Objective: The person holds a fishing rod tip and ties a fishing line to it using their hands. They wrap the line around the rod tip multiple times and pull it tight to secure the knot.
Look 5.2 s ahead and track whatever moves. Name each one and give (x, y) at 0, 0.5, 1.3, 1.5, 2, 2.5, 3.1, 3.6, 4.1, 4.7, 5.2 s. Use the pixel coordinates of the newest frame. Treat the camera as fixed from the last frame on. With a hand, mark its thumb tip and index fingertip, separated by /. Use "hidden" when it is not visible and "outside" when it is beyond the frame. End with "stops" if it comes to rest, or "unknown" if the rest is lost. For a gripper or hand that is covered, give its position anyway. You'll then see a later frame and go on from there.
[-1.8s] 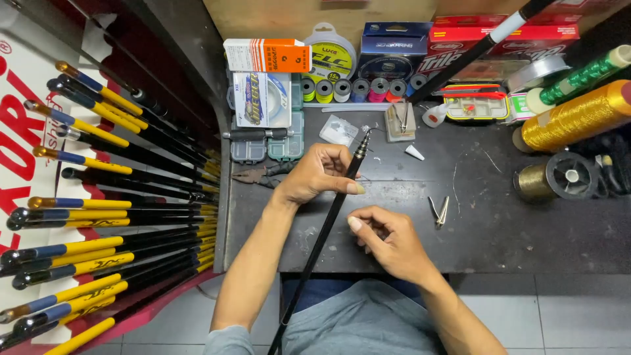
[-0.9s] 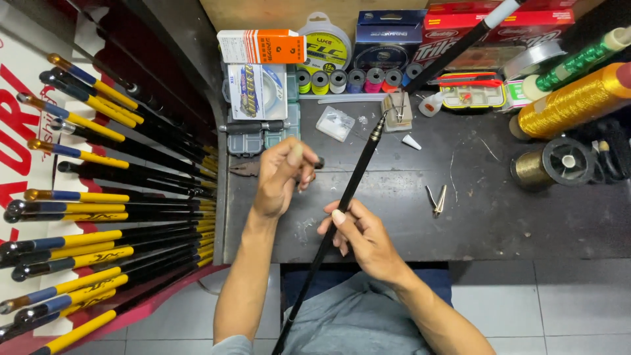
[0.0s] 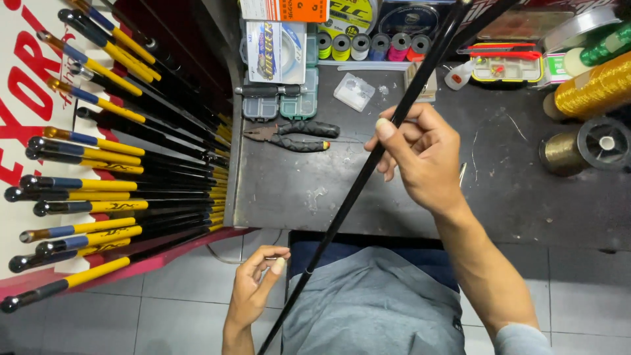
black telescopic fishing rod: (364, 176) (363, 177) (368, 163) (367, 162) (376, 160) (369, 176) (368, 178) (346, 200) (346, 201) (345, 194) (344, 202)
left hand: (280, 262)/(289, 253) (310, 287)/(314, 283) (335, 240)/(335, 225) (339, 235)/(337, 213) (343, 223)/(350, 204) (355, 220)/(352, 189) (356, 218)/(344, 184) (352, 211)/(328, 173) (356, 213)/(328, 172) (353, 204)/(348, 195) (354, 210)/(351, 200)
right hand: (382, 124)/(385, 121) (408, 83)/(401, 95) (355, 185)/(355, 171) (364, 172)/(353, 165) (378, 158)/(373, 145) (374, 173)/(371, 155) (390, 145)/(385, 139) (356, 187)/(351, 182) (357, 193)/(352, 183) (423, 200)/(412, 190) unknown

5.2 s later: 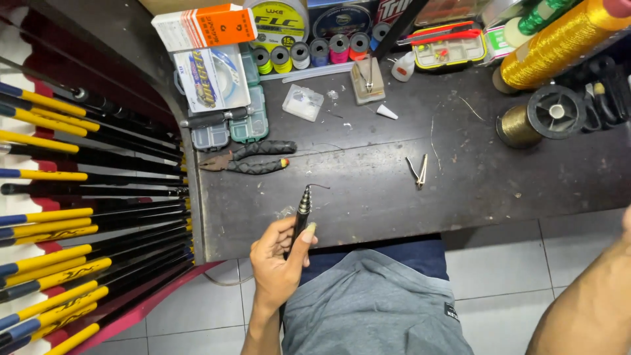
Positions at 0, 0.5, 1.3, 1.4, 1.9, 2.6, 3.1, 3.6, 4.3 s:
black telescopic fishing rod: (300, 225) (289, 233) (283, 223) (284, 223) (289, 229) (298, 239) (301, 244) (300, 225) (304, 216)
left hand: (310, 232)/(307, 221) (300, 231)/(296, 223) (296, 220)/(290, 215) (298, 221)/(291, 215) (301, 226)/(297, 222) (310, 235)/(311, 224) (320, 235)/(322, 222) (320, 233)/(319, 184) (335, 234)/(330, 239)

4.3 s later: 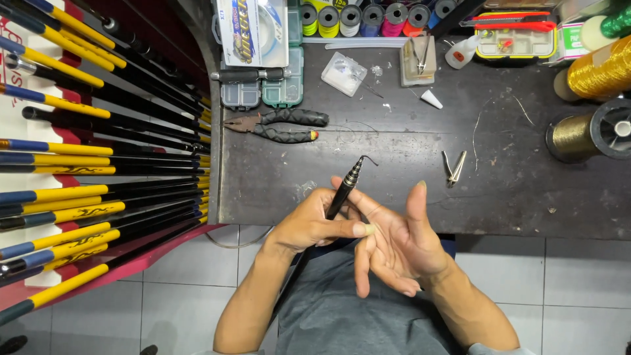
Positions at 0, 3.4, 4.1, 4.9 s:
black telescopic fishing rod: (336, 202) (264, 210) (319, 198) (311, 192)
left hand: (367, 228)/(359, 230) (289, 194)/(300, 207) (349, 196)/(344, 221) (340, 193)/(335, 216)

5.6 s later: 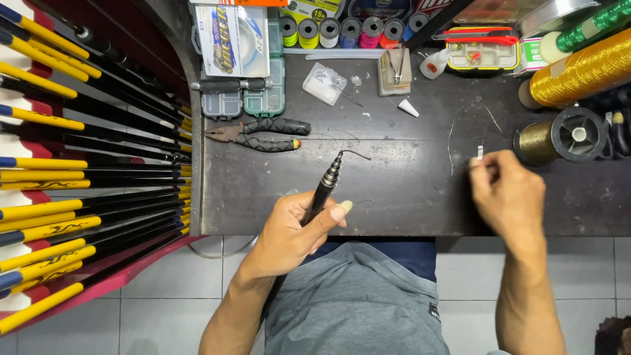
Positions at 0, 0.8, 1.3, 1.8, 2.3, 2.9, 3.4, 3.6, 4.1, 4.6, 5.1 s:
black telescopic fishing rod: (317, 202) (329, 202) (331, 202) (327, 200) (341, 193) (364, 209) (368, 204) (369, 202) (373, 204) (370, 212) (368, 226)
silver nail clipper: (480, 155) (507, 174) stops
thin dark fishing line: hidden hidden hidden (359, 215) (395, 192) (381, 204) (378, 201) (378, 199) (386, 207) hidden hidden
left hand: (345, 207)/(337, 230) (357, 203)/(356, 221) (356, 202)/(354, 220) (354, 201)/(351, 221) (360, 199)/(354, 184) (376, 217)/(356, 183) (371, 208)/(362, 194) (370, 206)/(368, 192) (371, 219)/(367, 190) (365, 220)/(379, 191) (367, 201)/(389, 208)
right hand: (475, 165)/(481, 168) (388, 212)/(364, 193) (374, 224)/(368, 209) (364, 218)/(359, 214) (432, 193)/(429, 190) (389, 210)/(390, 205) (384, 205)/(386, 203) (385, 204)/(387, 204) (391, 210)/(397, 210) (406, 229)/(419, 172) (396, 218)/(390, 194)

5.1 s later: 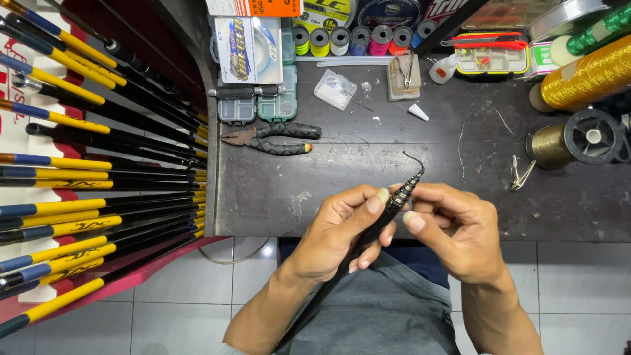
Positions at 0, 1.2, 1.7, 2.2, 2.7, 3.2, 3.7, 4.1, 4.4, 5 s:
black telescopic fishing rod: (380, 224) (385, 211) (388, 211) (388, 210) (389, 209) (391, 205) (389, 197) stops
left hand: (378, 199)/(400, 206) (372, 210)/(375, 202) (374, 210)/(377, 202) (373, 208)/(374, 203) (377, 208)/(379, 200) (380, 206)/(381, 200) (376, 198)/(377, 197) (380, 197)/(380, 187) stops
right hand: (407, 217)/(401, 193) (394, 206)/(393, 194) (435, 219)/(437, 203) (422, 218)/(419, 202) (420, 209)/(416, 207) (421, 207)/(419, 206) (454, 205)/(421, 189) (416, 199)/(413, 195) (415, 203)/(411, 204) (408, 201)/(408, 200)

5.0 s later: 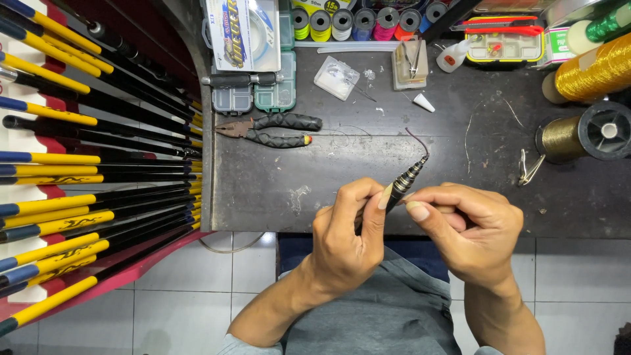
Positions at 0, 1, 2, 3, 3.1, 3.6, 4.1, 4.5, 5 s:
black telescopic fishing rod: (392, 199) (390, 201) (377, 195) (381, 190) (382, 190) (386, 189) (387, 193) (386, 202) (386, 196)
thin dark fishing line: (401, 198) (403, 193) (435, 189) (440, 190) (440, 191) (442, 191) (435, 196) stops
left hand: (381, 199)/(381, 191) (374, 192)/(370, 178) (392, 198)/(384, 174) (394, 204)/(392, 167) (392, 202)/(394, 167) (392, 202)/(397, 169) (383, 199)/(406, 171) (393, 215)/(391, 206) (391, 209)/(397, 194)
right hand: (412, 203)/(411, 201) (406, 196)/(402, 189) (474, 200)/(475, 200) (483, 195)/(482, 196) (483, 196)/(481, 196) (488, 198)/(486, 196) (473, 199)/(472, 200) (471, 199)/(471, 200) (476, 202)/(477, 203)

